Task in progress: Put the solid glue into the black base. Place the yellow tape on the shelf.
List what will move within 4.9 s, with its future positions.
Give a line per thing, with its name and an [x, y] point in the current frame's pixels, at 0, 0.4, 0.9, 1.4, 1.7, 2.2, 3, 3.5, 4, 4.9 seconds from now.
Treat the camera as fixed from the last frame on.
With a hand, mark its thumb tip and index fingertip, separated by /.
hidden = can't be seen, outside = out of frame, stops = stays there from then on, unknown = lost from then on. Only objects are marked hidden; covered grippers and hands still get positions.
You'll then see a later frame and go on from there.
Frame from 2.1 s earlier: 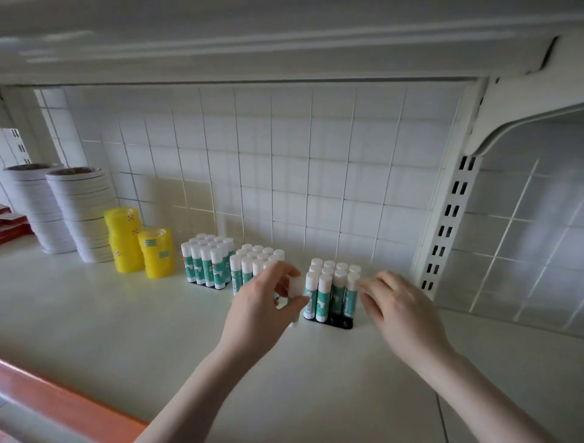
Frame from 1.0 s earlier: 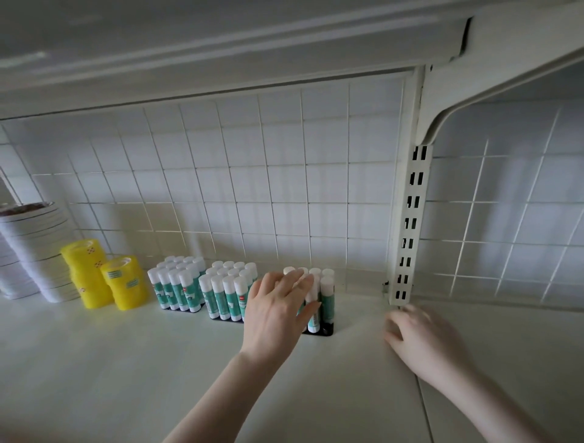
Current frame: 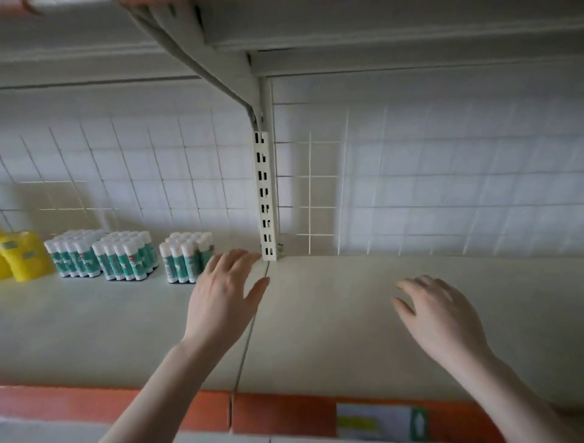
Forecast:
small yellow tape roll: hidden outside outside outside outside outside outside outside [304, 340] [22, 301]
small yellow tape roll: hidden outside outside outside outside outside outside outside [412, 319] [129, 241]
left hand: [266, 278]/[255, 260] [391, 326]/[371, 302] outside outside outside outside outside outside/[578, 285] [348, 350]/[302, 308] [41, 297]/[18, 271]
right hand: [395, 299]/[402, 295] outside outside outside outside outside outside outside [400, 330]/[401, 296] [106, 253]/[119, 228]

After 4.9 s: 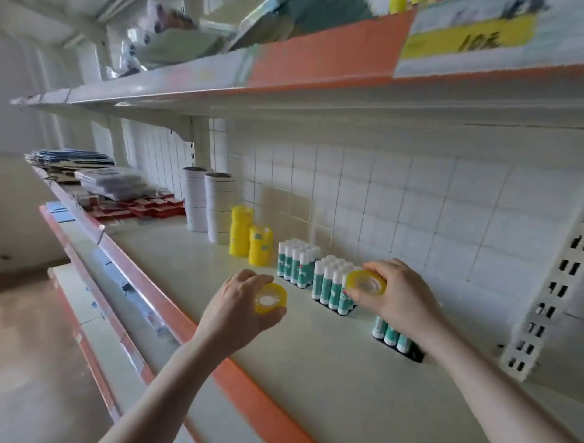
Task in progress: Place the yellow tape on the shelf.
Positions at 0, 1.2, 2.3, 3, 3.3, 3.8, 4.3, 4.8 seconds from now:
small yellow tape roll: [268, 299] [205, 254] [204, 256] [206, 258] [206, 258] [209, 249] [260, 214] [267, 220]
small yellow tape roll: [365, 283] [261, 227] stops
left hand: [286, 306]/[275, 272] [205, 254]/[218, 244] [205, 257]/[218, 246] [207, 258]/[219, 248] [207, 258]/[219, 248] [215, 253]/[219, 239] [262, 220]/[267, 202] [270, 224]/[275, 210]
right hand: [345, 288]/[357, 265] [252, 228]/[265, 214] [252, 235]/[270, 216] [252, 227]/[269, 207] [252, 230]/[268, 211] [273, 227]/[285, 217] [295, 254]/[300, 246] [304, 254]/[311, 246]

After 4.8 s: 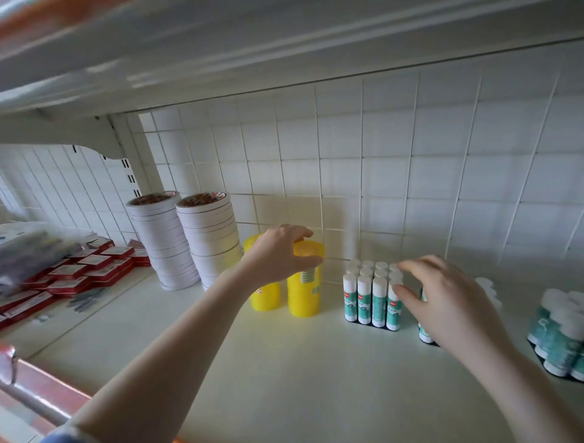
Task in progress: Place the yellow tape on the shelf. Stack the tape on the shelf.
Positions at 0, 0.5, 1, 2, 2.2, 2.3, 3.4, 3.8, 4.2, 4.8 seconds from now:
left hand: [320, 256]/[312, 229] [317, 259]/[307, 237] [316, 263]/[306, 236] [298, 253]/[289, 223] [283, 273]/[273, 243] [287, 289]/[277, 257] unknown
right hand: [400, 287]/[401, 271] [402, 290]/[402, 271] [401, 286]/[402, 267] [403, 276]/[401, 259] [425, 293]/[428, 280] [450, 325]/[451, 304] unknown

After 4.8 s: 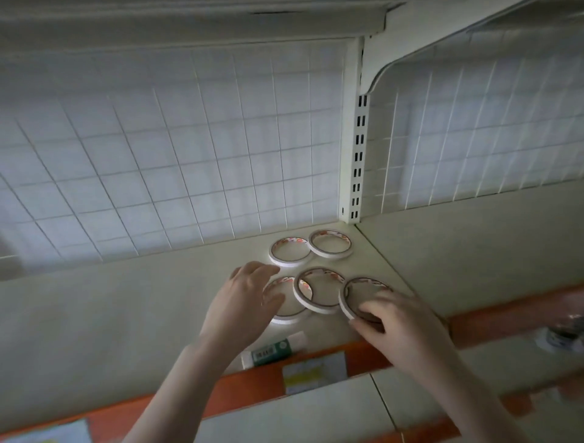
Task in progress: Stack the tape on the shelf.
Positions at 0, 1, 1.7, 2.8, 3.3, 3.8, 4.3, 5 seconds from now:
thin white tape ring: [368, 301] [406, 289] [359, 269] outside outside outside outside outside
thin white tape ring: [320, 290] [325, 289] [277, 266] outside hidden hidden hidden outside
left hand: [282, 286]/[280, 259] [326, 304]/[329, 287] [287, 292]/[283, 287] unknown
right hand: [353, 322]/[369, 326] [405, 321]/[419, 322] [360, 296]/[364, 293] outside outside outside outside outside

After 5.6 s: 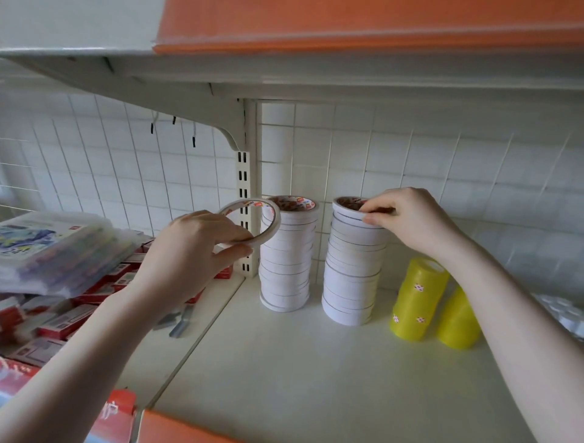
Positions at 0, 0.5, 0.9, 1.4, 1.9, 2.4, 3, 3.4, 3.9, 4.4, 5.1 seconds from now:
thin white tape ring: [247, 222] [254, 209] [274, 195] [287, 191] [300, 200] [292, 202] stops
left hand: [248, 250]/[250, 242] [255, 231]/[257, 227] [275, 213]/[277, 212] [287, 205]/[293, 200] [304, 211]/[308, 204] [297, 211]/[299, 207] [301, 211]/[301, 206] [300, 213]/[302, 206] [295, 248]/[294, 224] [393, 359]/[384, 323] outside
right hand: [365, 213]/[357, 208] [368, 217]/[358, 210] [371, 219]/[360, 210] [370, 216]/[361, 202] [410, 224]/[399, 215] [413, 235]/[403, 226] [418, 244]/[409, 234] [419, 249]/[418, 241] [455, 267]/[463, 259] outside unknown

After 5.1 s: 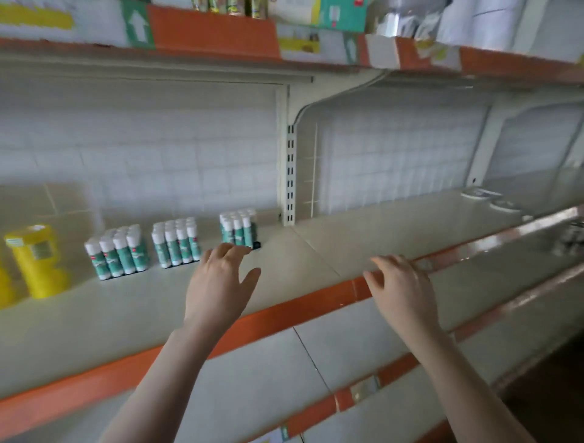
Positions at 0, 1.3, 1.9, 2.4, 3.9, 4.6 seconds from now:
thin white tape ring: [489, 192] [489, 192] [488, 192] [496, 190] [467, 191] [320, 221]
thin white tape ring: [474, 195] [474, 195] [474, 195] [475, 196] [468, 202] [295, 294]
left hand: [257, 263]/[247, 243] [473, 193]/[462, 184] [484, 193]/[473, 186] [479, 192]/[475, 187] [488, 211]/[478, 210] [316, 308]/[316, 306]
right hand: [371, 278]/[376, 268] [523, 190]/[522, 188] [497, 194]/[499, 196] [507, 192]/[507, 194] [484, 200]/[483, 200] [337, 232]/[337, 233]

